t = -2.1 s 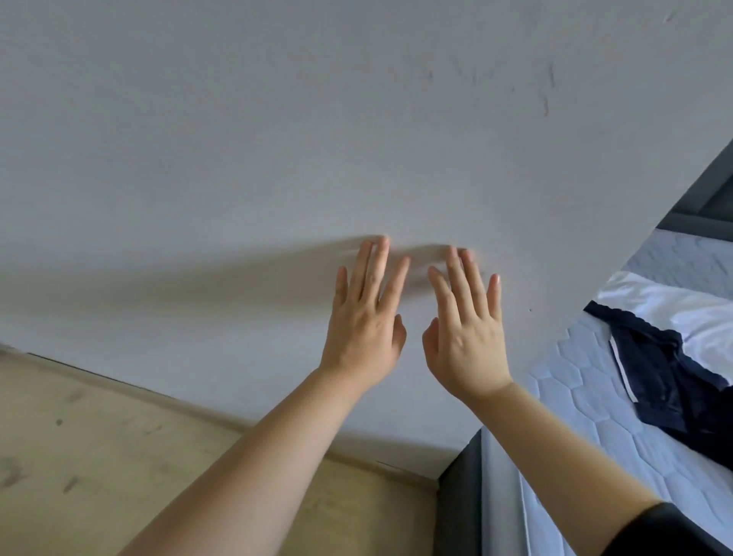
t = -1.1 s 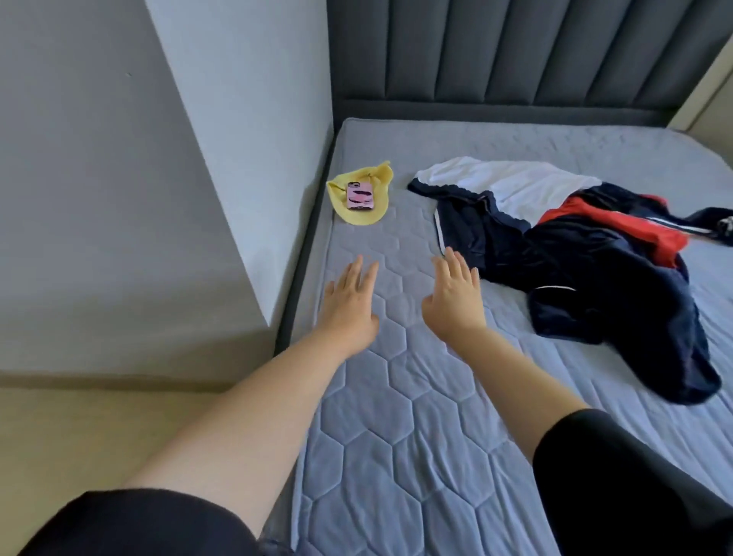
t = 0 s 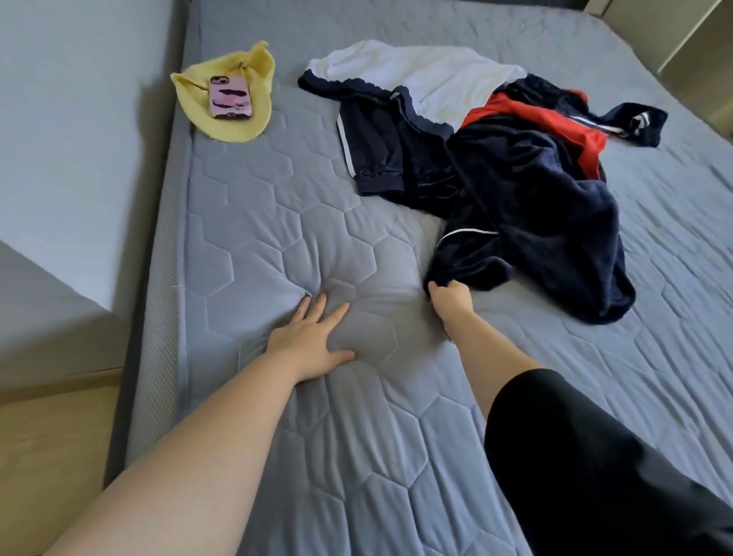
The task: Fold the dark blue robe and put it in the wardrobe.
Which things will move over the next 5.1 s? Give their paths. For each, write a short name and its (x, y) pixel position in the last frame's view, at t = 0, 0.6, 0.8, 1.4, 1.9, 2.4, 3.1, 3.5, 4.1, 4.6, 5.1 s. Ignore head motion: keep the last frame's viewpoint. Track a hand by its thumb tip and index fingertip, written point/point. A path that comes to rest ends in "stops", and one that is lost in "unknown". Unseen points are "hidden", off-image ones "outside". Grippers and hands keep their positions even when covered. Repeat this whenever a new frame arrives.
dark blue velvet robe: (538, 212) (492, 238) (493, 239) (473, 241) (449, 249) (360, 289) (314, 281) (291, 286) (302, 304) (313, 314) (287, 312)
left hand: (355, 349)/(346, 296) (273, 392)/(282, 374) (269, 412)/(280, 398) (209, 406)/(226, 398) (149, 403)/(168, 374) (79, 366)/(132, 339) (106, 349)/(147, 331) outside (60, 410)/(55, 381) (216, 405)/(188, 319) (11, 390)/(42, 374)
right hand: (427, 283)/(428, 288) (282, 419)/(308, 420) (326, 378)/(356, 304) (217, 394)/(219, 398) (369, 353)/(364, 354) (272, 271)/(293, 249) (270, 326)/(253, 329) (175, 489)/(183, 472) (297, 321)/(290, 311) (318, 310)/(309, 314) (198, 406)/(196, 388)

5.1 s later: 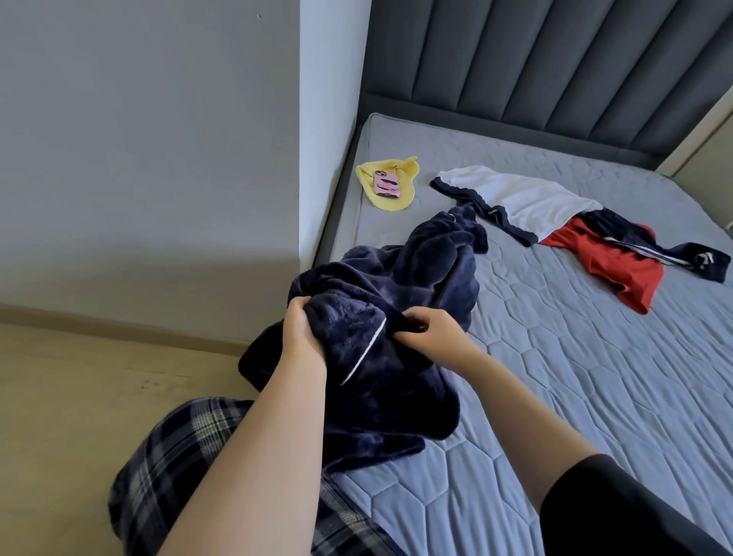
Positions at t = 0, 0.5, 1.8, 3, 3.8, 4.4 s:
dark blue velvet robe: (384, 338) (378, 369) (396, 371) (399, 377) outside hidden
left hand: (305, 299)/(323, 294) (385, 384)/(385, 388) (301, 303)/(280, 277) (362, 291)/(369, 286) unknown
right hand: (394, 335)/(392, 327) (456, 313)/(442, 268) (488, 298)/(474, 298) (401, 325)/(402, 296) unknown

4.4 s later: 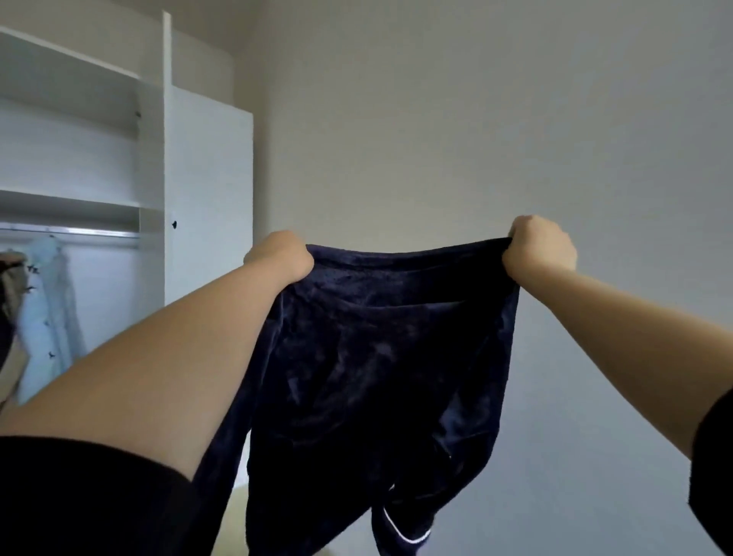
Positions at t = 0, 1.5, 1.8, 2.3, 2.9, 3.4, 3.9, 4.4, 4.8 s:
dark blue velvet robe: (372, 378) (413, 484) (469, 509) outside outside outside hidden hidden outside
left hand: (287, 261)/(292, 266) (363, 366)/(372, 356) (428, 318)/(447, 307) (575, 282)/(633, 275) (664, 494)/(635, 466) outside outside outside outside
right hand: (527, 254)/(518, 252) (445, 368)/(442, 375) (505, 390)/(489, 408) (639, 385)/(587, 356) outside unknown

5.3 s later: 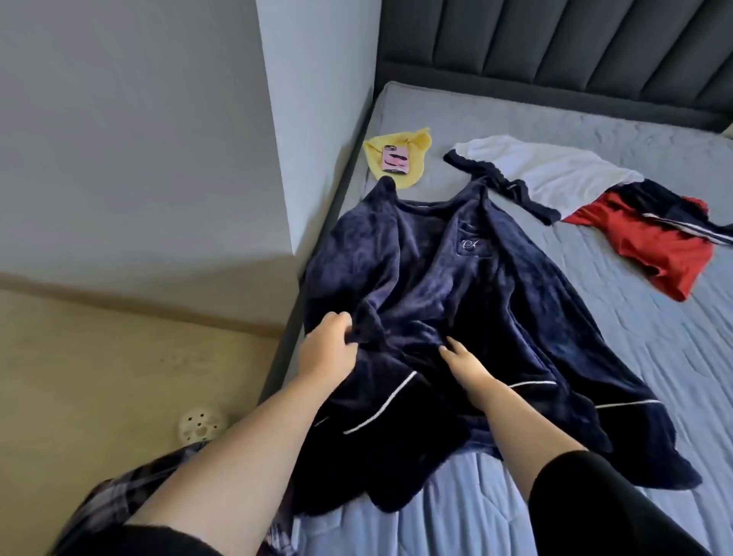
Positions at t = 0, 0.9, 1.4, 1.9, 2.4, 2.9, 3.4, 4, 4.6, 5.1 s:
dark blue velvet robe: (441, 327) (434, 341) (442, 354) (432, 357) (422, 367) (433, 360) (432, 358) (432, 348) (456, 375) (449, 378)
left hand: (351, 336)/(346, 334) (388, 467)/(396, 400) (364, 443)/(369, 443) (313, 392)/(323, 374) (326, 420)/(346, 354) (410, 457)/(410, 459) (494, 507)/(528, 438) (468, 477)/(490, 439) (438, 499)/(505, 462) (382, 537)/(396, 461)
right hand: (437, 348)/(444, 337) (445, 441)/(434, 418) (440, 479)/(460, 456) (444, 421)/(447, 408) (461, 451)/(452, 438) (568, 466)/(624, 422) (626, 485)/(630, 449) (572, 483)/(553, 440) (615, 523)/(596, 493) (465, 497)/(468, 483)

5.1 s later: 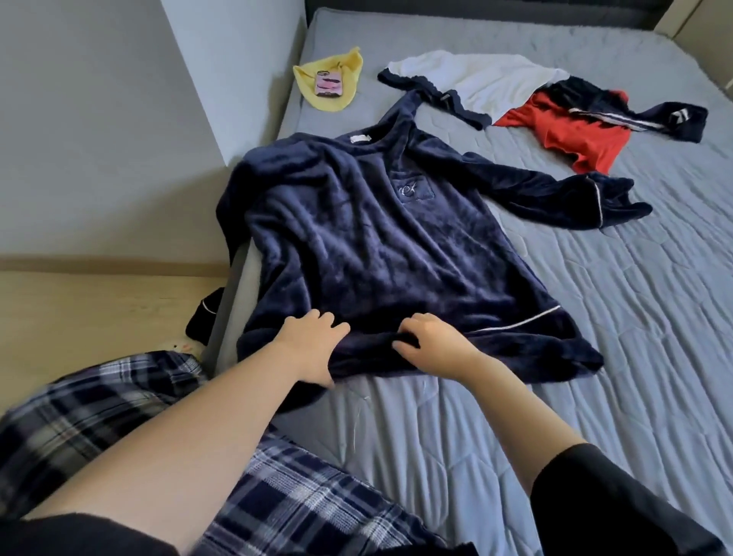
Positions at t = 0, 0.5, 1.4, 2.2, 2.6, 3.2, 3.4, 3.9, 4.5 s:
dark blue velvet robe: (378, 252) (368, 260) (372, 262) (372, 268) (372, 274) (374, 254) (370, 247) (372, 240) (381, 244)
left hand: (334, 386)/(342, 332) (297, 329)/(309, 308) (328, 351)/(312, 363) (324, 344)/(319, 366) (304, 331)/(297, 294) (257, 263)/(242, 256) (243, 245)/(241, 248) (202, 226)/(207, 231) (227, 242)/(229, 270)
right hand: (398, 343)/(402, 335) (393, 348)/(390, 319) (455, 352)/(443, 345) (415, 384)/(421, 375) (376, 324)/(378, 294) (299, 233)/(317, 212) (301, 240)/(317, 217) stops

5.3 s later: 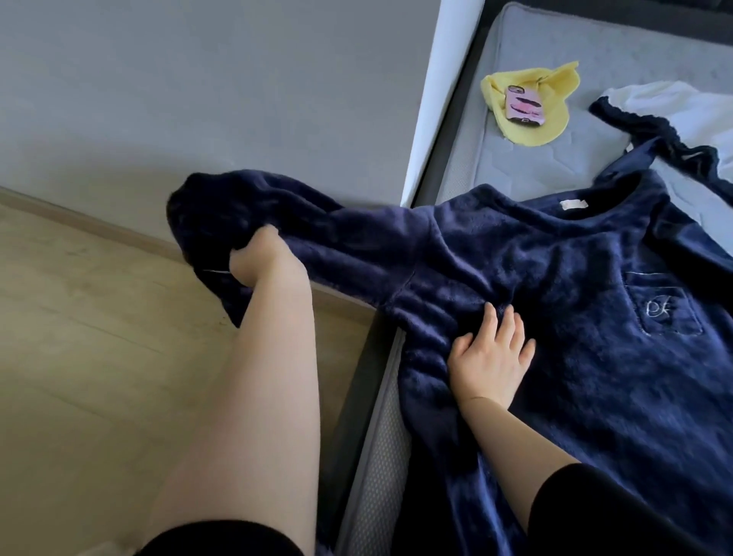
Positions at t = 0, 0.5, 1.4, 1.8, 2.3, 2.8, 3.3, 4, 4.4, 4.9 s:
dark blue velvet robe: (573, 373) (574, 371) (577, 419) (616, 467) (640, 468) (625, 471) (610, 439) (584, 419) (576, 412) (585, 419)
left hand: (259, 234)/(249, 246) (244, 275)/(248, 272) (469, 390)/(514, 356) (519, 396)/(497, 417) (485, 381)/(499, 386) (480, 395)/(493, 394) (463, 331)/(482, 330) (414, 311)/(404, 311) (413, 306)/(425, 305) (523, 343)/(523, 305)
right hand: (470, 339)/(493, 310) (471, 339)/(493, 311) (650, 356)/(607, 345) (700, 401)/(668, 411) outside outside (583, 409)/(612, 380) (587, 398)/(614, 386) (558, 310)/(564, 321) (642, 379)/(665, 355)

